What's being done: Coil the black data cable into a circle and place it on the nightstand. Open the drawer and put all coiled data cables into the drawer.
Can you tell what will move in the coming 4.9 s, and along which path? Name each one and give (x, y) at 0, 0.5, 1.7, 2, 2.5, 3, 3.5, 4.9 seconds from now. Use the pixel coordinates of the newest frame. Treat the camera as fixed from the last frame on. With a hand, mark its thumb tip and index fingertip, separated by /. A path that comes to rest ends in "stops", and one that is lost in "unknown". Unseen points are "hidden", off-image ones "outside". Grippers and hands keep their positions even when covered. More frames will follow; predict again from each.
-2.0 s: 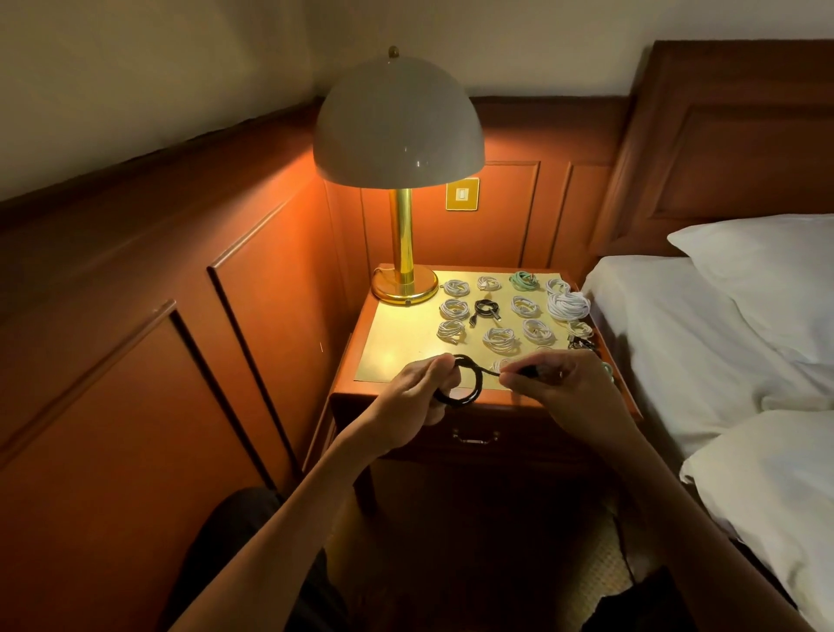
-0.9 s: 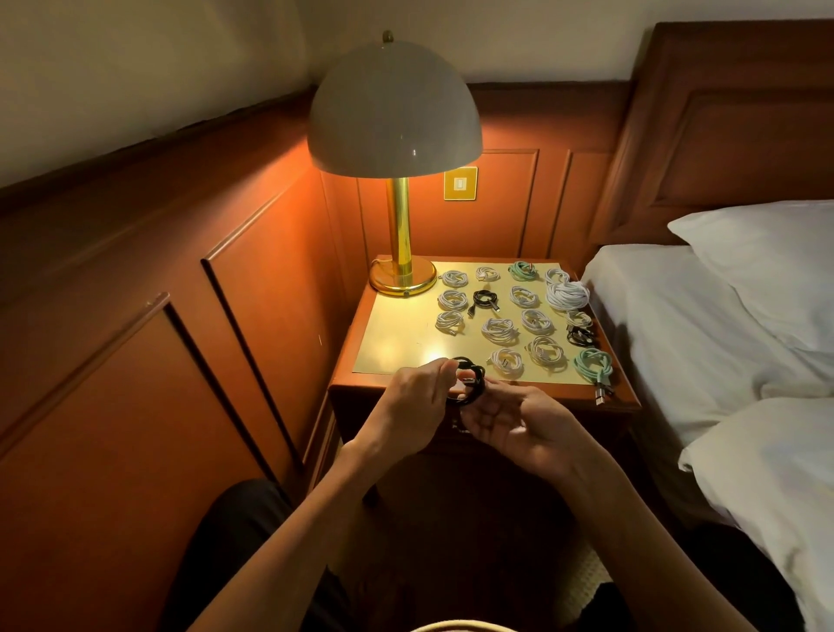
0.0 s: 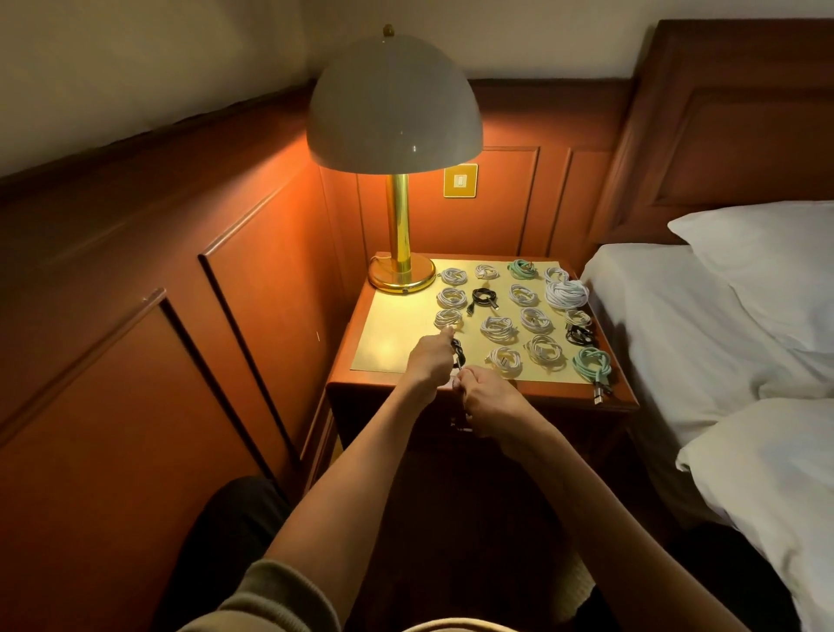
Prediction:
wooden nightstand drawer: (469, 425) (469, 425) (467, 423) (470, 449) (474, 463) (477, 537) (474, 566) (481, 577)
left hand: (448, 326)/(459, 352) (440, 339)/(445, 358) (408, 369)/(403, 353) (413, 368)/(401, 353) (424, 427)/(414, 439) (425, 499)/(407, 512) (423, 524)/(406, 536) (507, 362)/(507, 343)
right hand: (464, 371)/(452, 393) (467, 381)/(456, 396) (456, 448)/(468, 440) (459, 484)/(467, 471) (509, 439)/(522, 457) (517, 510)/(542, 526) (521, 535)/(552, 552) (569, 375)/(598, 349)

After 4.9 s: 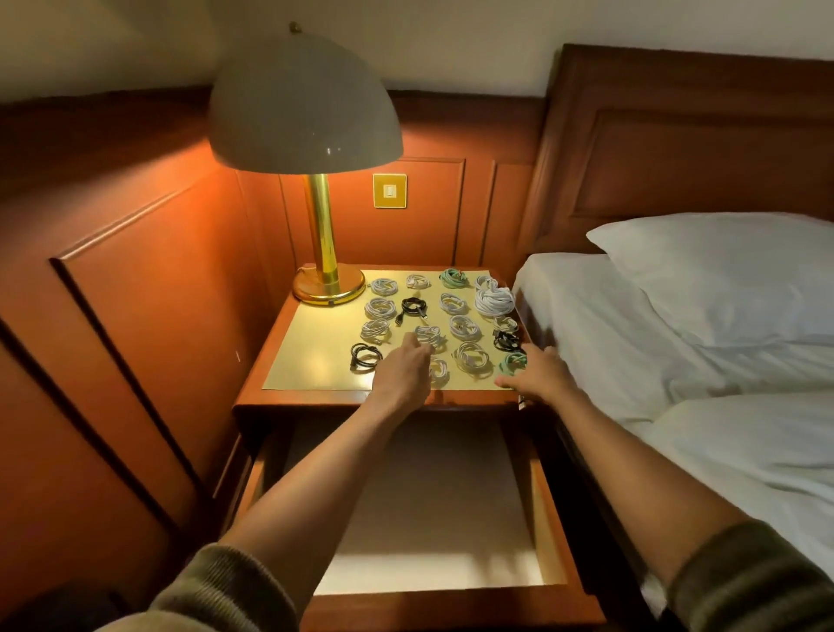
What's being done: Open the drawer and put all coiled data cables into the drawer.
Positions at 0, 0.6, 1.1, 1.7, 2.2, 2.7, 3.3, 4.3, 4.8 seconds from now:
black data cable: (366, 357) (366, 357) (366, 357) (366, 357) (366, 357) (368, 361) (369, 543) (361, 576) (361, 576)
coiled white cable: (437, 371) (418, 399) (288, 567) (279, 581) stops
coiled mint green cable: (513, 364) (498, 375) (339, 556) (318, 573) (323, 580) stops
coiled white cable: (430, 337) (430, 337) (430, 337) (430, 337) (430, 337) (422, 337) (413, 483) (405, 575) (405, 575)
left hand: (429, 372)/(429, 351) (412, 409)/(415, 394) (263, 596)/(262, 566) (270, 556)/(279, 556) (342, 391)/(345, 377) (350, 369)/(356, 363) (351, 553)/(355, 546) (379, 513)/(379, 510) (467, 374)/(468, 345)
right hand: (493, 381)/(522, 354) (483, 391)/(505, 361) (350, 586)/(330, 547) (350, 574)/(334, 562) (390, 393)/(388, 385) (432, 350)/(433, 342) (424, 506)/(424, 495) (435, 514)/(415, 501) (499, 354)/(511, 334)

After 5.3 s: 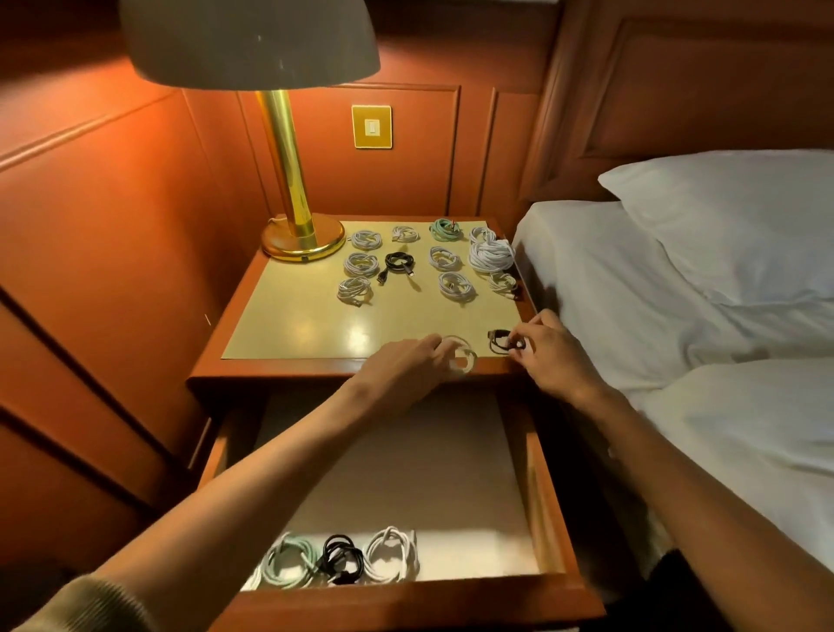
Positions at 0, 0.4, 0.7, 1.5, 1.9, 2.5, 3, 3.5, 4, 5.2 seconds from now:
coiled beige cable: (457, 354) (434, 541) (441, 550) (435, 550) stops
coiled black cable: (503, 341) (479, 534) (473, 551) stops
coiled white cable: (455, 285) (455, 285) (455, 285) (457, 287) (462, 299) (464, 457) (500, 503) stops
small coiled cream cable: (502, 281) (502, 281) (502, 281) (500, 282) (508, 293) (512, 550) (514, 555) (514, 555) hidden hidden
coiled white cable: (353, 289) (353, 289) (353, 289) (353, 289) (353, 289) (353, 289) (353, 289) (353, 289) (357, 291) (422, 520)
coiled black cable: (399, 262) (399, 262) (399, 262) (399, 262) (399, 262) (399, 262) (399, 262) (399, 262) (396, 261) (451, 503)
left hand: (449, 372)/(454, 345) (416, 554)/(427, 533) (418, 555)/(439, 560) (446, 302)/(444, 272) (454, 299)/(445, 297) (458, 473)/(450, 459) (485, 513)/(497, 497) (453, 435)/(457, 431) (352, 299)/(352, 285) (414, 519)/(418, 504)
right hand: (510, 351)/(508, 341) (487, 543)/(476, 528) (500, 556)/(478, 554) (496, 293)/(499, 278) (505, 303)/(506, 291) (521, 543)/(528, 539) (535, 486)/(507, 494) (509, 404)/(494, 403) (395, 266)/(393, 248) (469, 515)/(447, 501)

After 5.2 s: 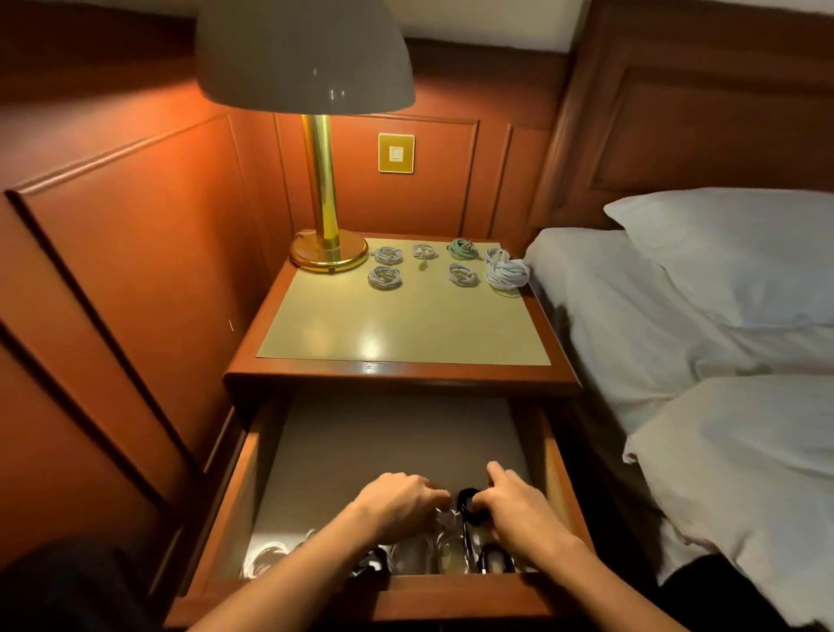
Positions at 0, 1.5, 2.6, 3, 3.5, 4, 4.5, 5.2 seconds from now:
coiled white cable: (447, 519) hidden hidden (444, 500) stops
coiled white cable: (384, 276) (378, 284) (363, 512) stops
coiled white cable: (387, 254) (386, 255) (404, 503) (407, 496) stops
small coiled white cable: (425, 250) (425, 250) (425, 250) (425, 250) (425, 250) (414, 271) (294, 429) (270, 513)
coiled white cable: (463, 275) (463, 275) (463, 275) (463, 275) (454, 279) (445, 282) (353, 449) (312, 506)
left hand: (439, 519)/(441, 505) (374, 285)/(370, 285) (355, 523)/(356, 509) (394, 356)/(391, 363) (405, 256)/(409, 237) (403, 272)/(403, 267) (272, 447)/(274, 446) (269, 497)/(278, 492)
right hand: (491, 516)/(469, 503) (391, 268)/(387, 253) (420, 512)/(406, 508) (417, 360)/(414, 360) (456, 283)/(457, 277) (456, 285)/(454, 287) (376, 495)/(364, 481) (327, 500)/(314, 488)

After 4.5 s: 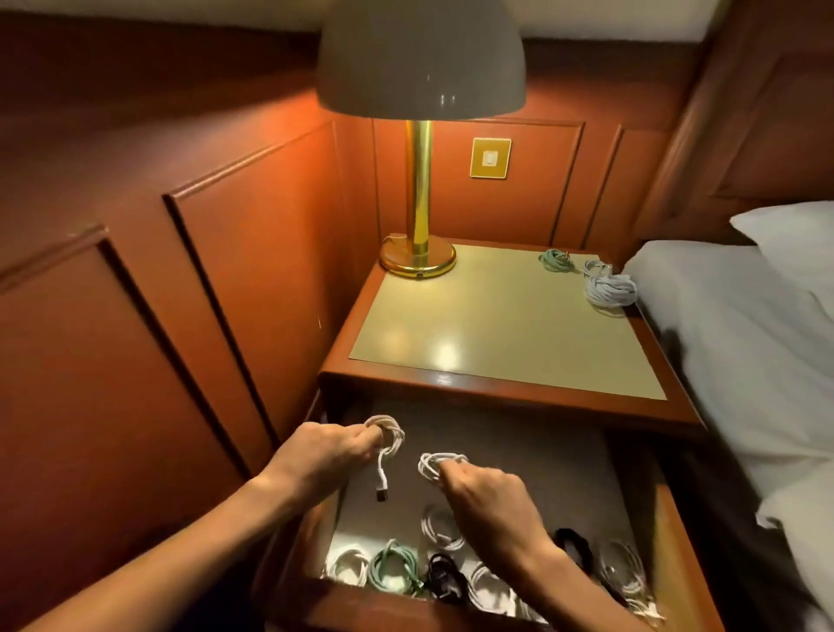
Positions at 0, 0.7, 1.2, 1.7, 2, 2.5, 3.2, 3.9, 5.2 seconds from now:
small coiled white cable: (384, 437) (353, 517) stops
coiled white cable: (440, 465) (396, 517) hidden hidden hidden (397, 520) stops
coiled green cable: (556, 259) (556, 259) (556, 259) (561, 259) (558, 257) (435, 358) (370, 476) stops
large coiled white cable: (611, 289) (611, 289) (611, 289) (605, 285) (603, 285) (548, 352) (422, 464) (435, 468) (435, 468)
small coiled white cable: (597, 268) (597, 268) (597, 268) (597, 268) (597, 268) (597, 268) (597, 268) (597, 268) (574, 314)
left hand: (364, 452)/(366, 451) (357, 502)/(365, 498) (517, 315)/(511, 316) (541, 264)/(549, 239) (549, 261)/(549, 256) (419, 375)/(422, 367) (360, 459)/(355, 460) (474, 403)/(492, 350) (469, 401)/(487, 349)
right hand: (463, 518)/(453, 502) (413, 515)/(400, 500) (586, 315)/(605, 288) (584, 295)/(623, 279) (587, 294)/(611, 281) (524, 380)/(546, 347) (422, 493)/(427, 464) (577, 341)/(576, 333) (580, 322)/(577, 319)

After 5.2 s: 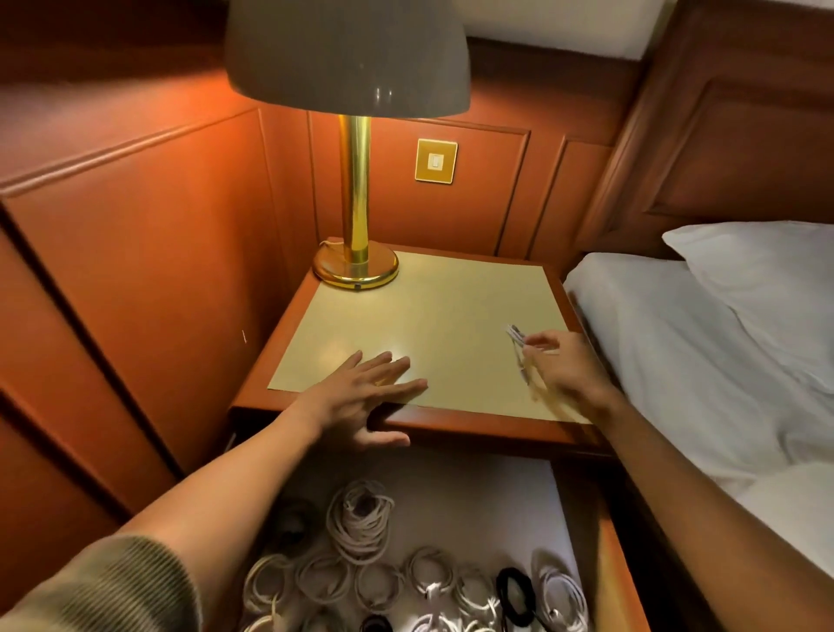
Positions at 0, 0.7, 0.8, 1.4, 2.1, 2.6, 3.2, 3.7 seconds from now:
wooden nightstand drawer: (437, 554) (437, 554) (437, 554) outside outside (434, 503) (431, 473) (431, 473)
small coiled white cable: (519, 340) (421, 522) (420, 522) outside outside hidden hidden hidden
left hand: (406, 435)/(427, 375) (405, 434)/(425, 377) (404, 434)/(423, 377) outside/(411, 483) outside/(378, 483) (360, 488)/(392, 370) (352, 468)/(367, 392) (336, 444)/(367, 403)
right hand: (525, 345)/(522, 341) (452, 542)/(431, 529) (452, 541)/(427, 526) outside/(444, 581) outside/(489, 514) (522, 492)/(500, 408) (540, 485)/(507, 412) (530, 472)/(505, 411)

